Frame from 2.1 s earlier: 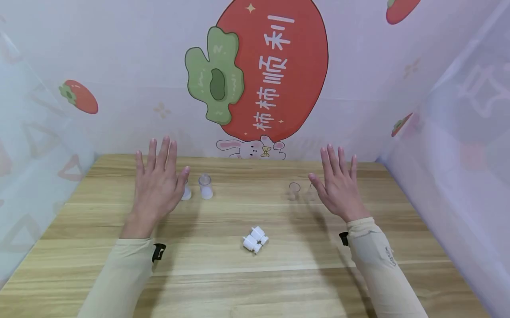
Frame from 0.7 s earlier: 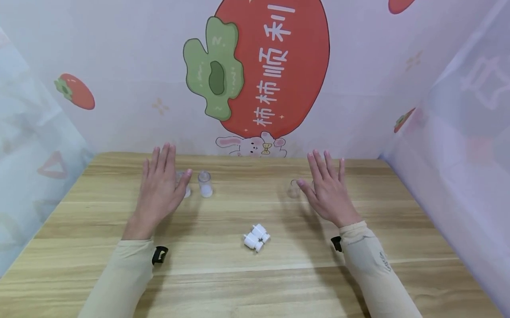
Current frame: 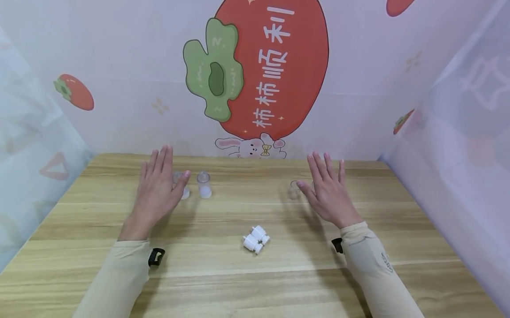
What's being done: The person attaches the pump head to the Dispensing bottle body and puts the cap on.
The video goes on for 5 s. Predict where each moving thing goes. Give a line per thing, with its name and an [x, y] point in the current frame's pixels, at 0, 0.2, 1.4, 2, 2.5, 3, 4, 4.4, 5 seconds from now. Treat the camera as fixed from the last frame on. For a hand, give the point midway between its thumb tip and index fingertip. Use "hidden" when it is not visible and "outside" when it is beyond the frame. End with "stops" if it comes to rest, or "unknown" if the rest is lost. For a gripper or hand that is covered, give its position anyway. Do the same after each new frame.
clear dispensing bottle body: [181, 184] [181, 184] [181, 184] [181, 184] [181, 184] [180, 181] [183, 172] [189, 172] [199, 180]
left hand: [173, 159] [173, 161] [180, 181] [177, 182] [177, 182] [177, 177] [183, 171] [189, 172] [200, 181]
right hand: [301, 170] [299, 172] [284, 191] [277, 197] [265, 214] [255, 228] [256, 234] stops

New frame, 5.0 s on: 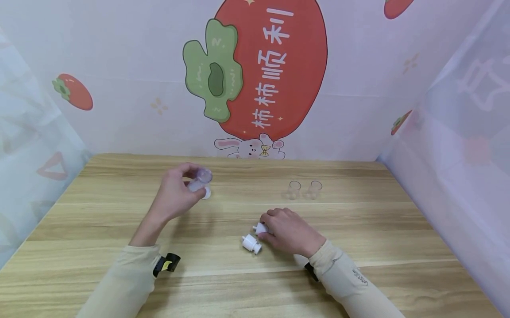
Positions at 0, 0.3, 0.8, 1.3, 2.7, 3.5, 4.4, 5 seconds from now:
clear dispensing bottle body: [199, 180] [205, 182] [213, 184] [220, 188] [233, 199] [237, 204] [241, 208] [242, 209]
white pump head: [261, 229] [261, 229] [261, 227] [264, 222] [270, 208] [273, 201] stops
left hand: [200, 181] [205, 183] [214, 186] [220, 191] [233, 202] [236, 207] [240, 211] [241, 212]
right hand: [256, 233] [257, 233] [256, 229] [258, 224] [263, 212] [264, 206] stops

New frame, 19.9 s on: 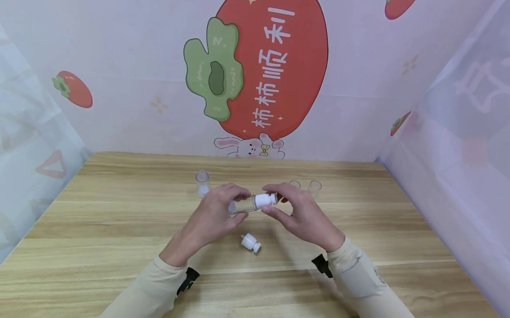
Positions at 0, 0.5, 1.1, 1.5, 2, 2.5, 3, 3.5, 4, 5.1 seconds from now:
right hand: [259, 202] [259, 205] [260, 206] [260, 205] [272, 196] [291, 185] [292, 188] [289, 189] stops

